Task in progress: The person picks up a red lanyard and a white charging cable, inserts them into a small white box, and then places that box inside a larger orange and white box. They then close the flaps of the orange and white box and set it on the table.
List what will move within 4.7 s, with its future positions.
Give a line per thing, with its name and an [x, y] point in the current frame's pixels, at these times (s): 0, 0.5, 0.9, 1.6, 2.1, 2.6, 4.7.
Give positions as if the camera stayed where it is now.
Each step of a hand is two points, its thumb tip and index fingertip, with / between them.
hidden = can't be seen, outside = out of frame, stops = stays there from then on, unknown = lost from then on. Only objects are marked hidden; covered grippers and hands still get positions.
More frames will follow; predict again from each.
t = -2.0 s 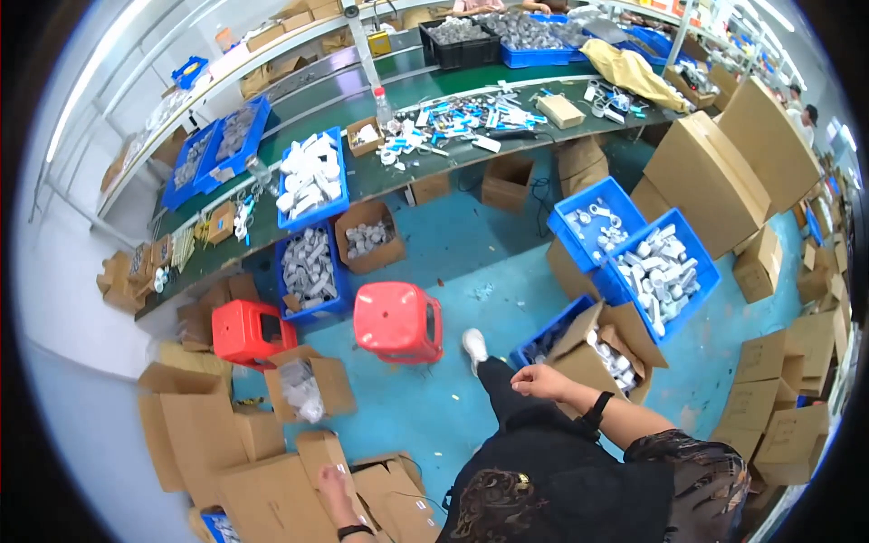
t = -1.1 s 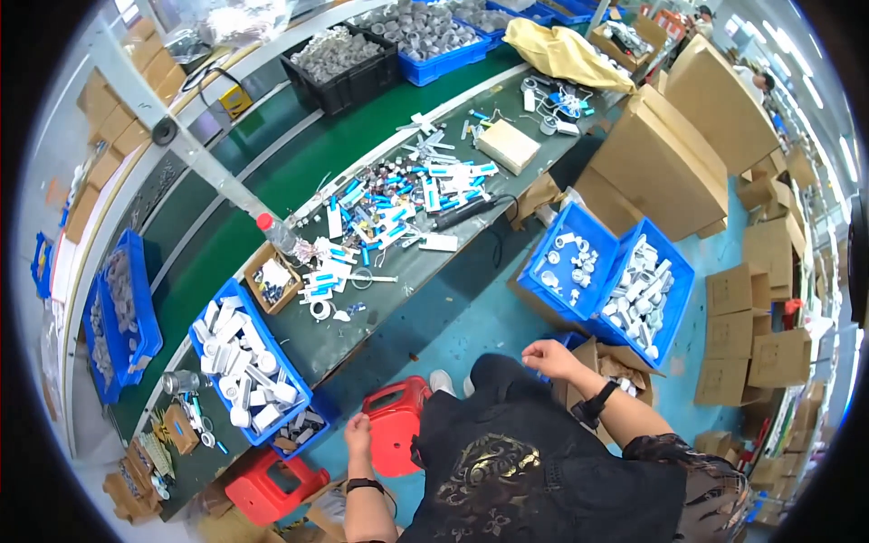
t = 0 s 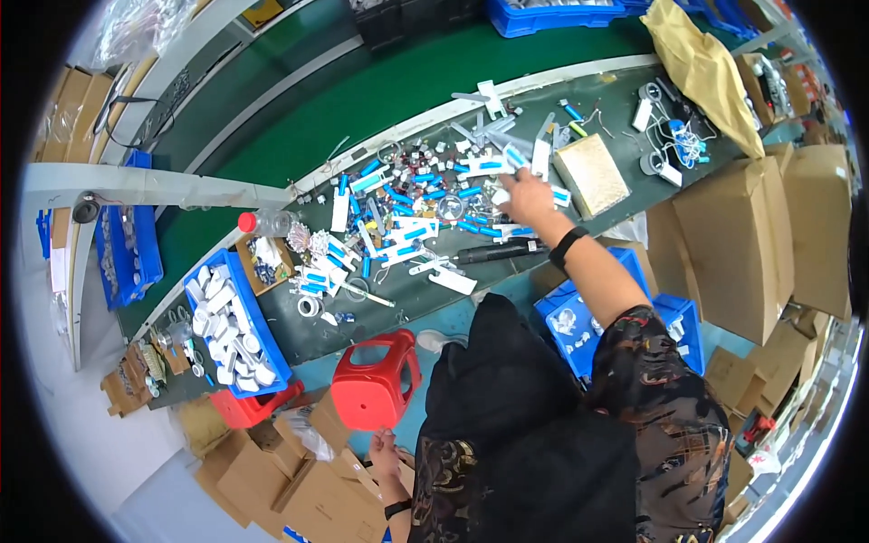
left hand: [388, 431]/[388, 430] [402, 441]/[398, 435] [402, 442]/[398, 436] [407, 448]/[404, 443] [375, 430]/[373, 423] [302, 393]/[302, 395] [687, 417]/[683, 411]
right hand: [502, 209]/[501, 180] [501, 201]/[498, 182] [422, 248]/[400, 229] [449, 266]/[449, 259] [443, 259]/[444, 256] [460, 311]/[463, 304] [682, 455]/[680, 455]

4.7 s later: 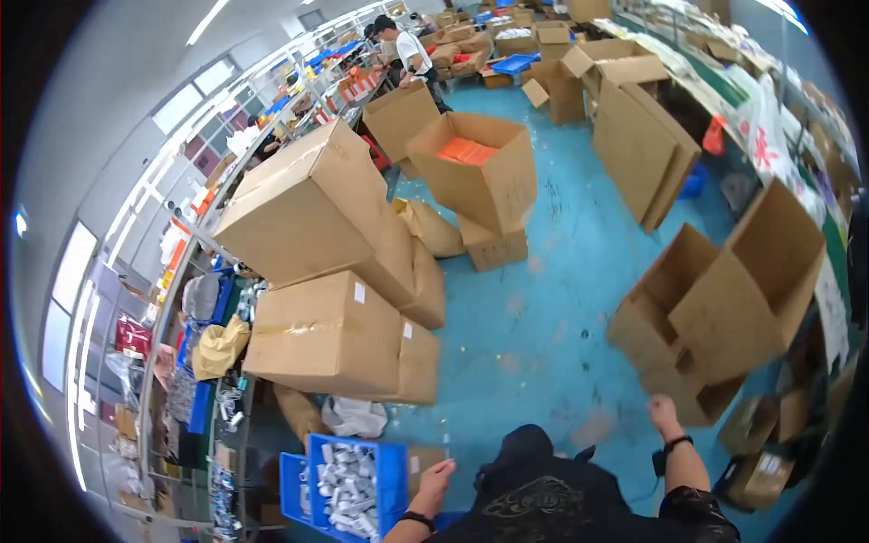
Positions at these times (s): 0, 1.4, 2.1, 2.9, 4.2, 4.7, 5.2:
small thin blue-tipped tool: hidden [554, 89] [493, 70] [437, 64] hidden hidden hidden
left hand: [459, 461]/[459, 458] [556, 99]/[549, 102] [489, 70]/[489, 73] [433, 65]/[434, 67] [424, 81]/[426, 83] [405, 87]/[406, 89] [393, 101]/[393, 104]
right hand: [652, 413]/[655, 415] [551, 92]/[555, 97] [495, 66]/[498, 70] [442, 59]/[443, 62] [339, 89]/[342, 91] [344, 86]/[345, 87] [379, 73]/[381, 74]

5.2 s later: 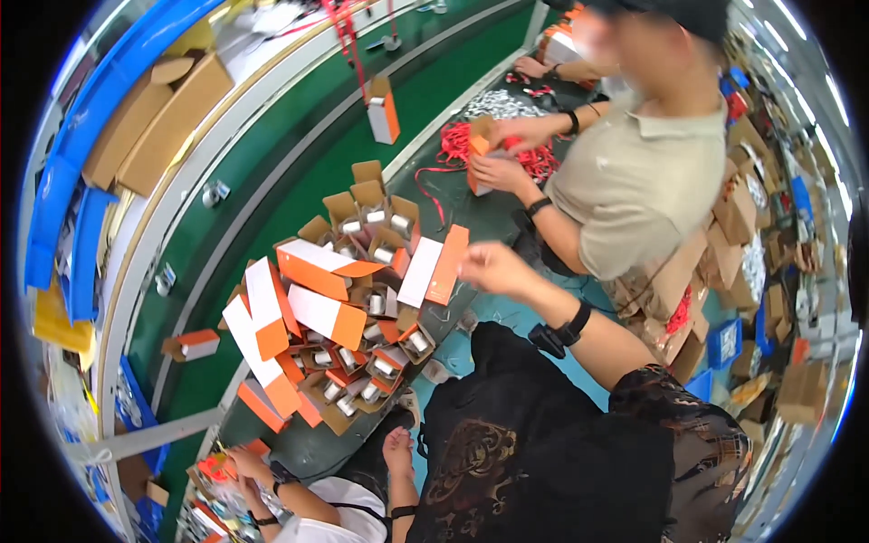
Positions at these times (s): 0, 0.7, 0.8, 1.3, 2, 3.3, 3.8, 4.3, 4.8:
red lanyard: hidden hidden hidden hidden hidden [508, 287] [469, 250] [441, 276] [437, 279]
white charging cable: hidden hidden hidden hidden hidden hidden [469, 73] [433, 282] [433, 295]
left hand: [407, 433]/[403, 429] [417, 441]/[414, 439] [430, 445]/[426, 444] [459, 457]/[453, 459] [498, 178]/[450, 133] [511, 317]/[498, 322] [471, 271]/[467, 281] [423, 273]/[433, 275] [421, 283]/[436, 268]
right hand: [456, 270]/[461, 279] [463, 244]/[459, 241] [457, 221]/[455, 219] [453, 183]/[454, 185] [484, 91]/[487, 91] [463, 133]/[465, 128] [480, 74]/[472, 71] [440, 267]/[428, 278] [444, 286]/[441, 277]

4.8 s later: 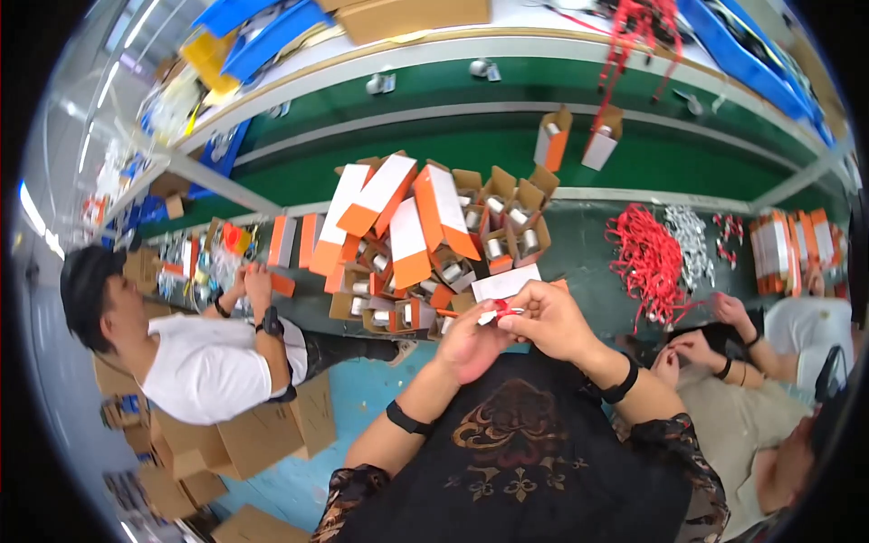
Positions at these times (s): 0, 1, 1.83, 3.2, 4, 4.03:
red lanyard: [504, 311] [451, 366] [460, 328] [513, 337] [492, 308] [492, 315]
white charging cable: [489, 316] [482, 376] [483, 340] [516, 341] hidden hidden
orange and white box: [447, 323] [447, 323] [455, 337] [516, 350] [506, 338] [505, 340]
left hand: [492, 300]/[513, 302] [457, 366]/[449, 352] [470, 347]/[445, 327] [513, 363]/[507, 324] [506, 356]/[471, 318] [505, 357]/[472, 320]
right hand: [501, 321]/[508, 312] [468, 370]/[465, 369] [480, 340]/[473, 330] [533, 369]/[530, 362] [529, 310]/[520, 273] [529, 315]/[520, 276]

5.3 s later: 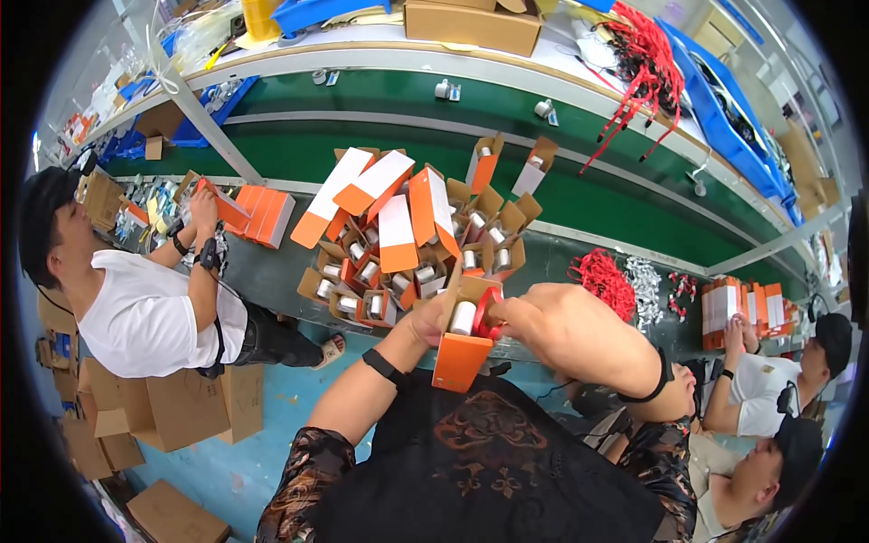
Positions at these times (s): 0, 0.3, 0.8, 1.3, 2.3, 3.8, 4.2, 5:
red lanyard: [487, 312] [493, 293] [481, 306] hidden hidden hidden hidden hidden
orange and white box: [464, 339] [472, 344] [464, 340] [485, 337] [447, 361] [275, 280] hidden hidden
left hand: [463, 306]/[506, 279] [481, 298]/[513, 286] [463, 305]/[496, 292] [436, 320]/[457, 290] [452, 376]/[452, 311] [290, 303]/[261, 285] [275, 298]/[261, 295] [466, 341]/[472, 308]
right hand: [510, 339]/[494, 304] [508, 325]/[509, 315] [507, 328]/[514, 282] [482, 340]/[482, 317] [474, 342]/[464, 313] [516, 334]/[520, 326] [521, 374]/[530, 366] [528, 345]/[532, 340]

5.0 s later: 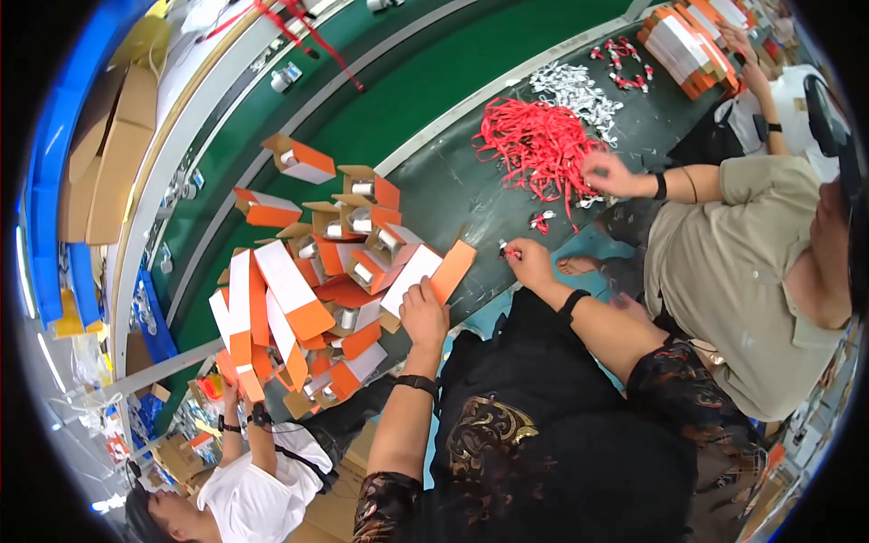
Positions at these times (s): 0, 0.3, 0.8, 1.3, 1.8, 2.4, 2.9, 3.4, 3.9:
orange and white box: [449, 273] [435, 292] [414, 330] [396, 335] [411, 389] [413, 397] [423, 397] [372, 435] [292, 397]
red lanyard and white cable bundle: [511, 251] [495, 260] hidden hidden hidden hidden hidden hidden hidden
left hand: [451, 307]/[426, 279] [440, 319]/[416, 295] [418, 338]/[388, 317] [431, 345]/[393, 318] [429, 385]/[360, 330] [418, 361]/[370, 336] [437, 370]/[379, 324] [412, 451]/[375, 409] [304, 396]/[294, 403]
right hand: [510, 253]/[510, 247] [498, 262]/[496, 252] [458, 351]/[443, 345] [435, 379]/[395, 361] [415, 363]/[392, 334] [381, 359]/[380, 346] [408, 355]/[385, 342] [413, 352]/[384, 292] [506, 282]/[503, 259]

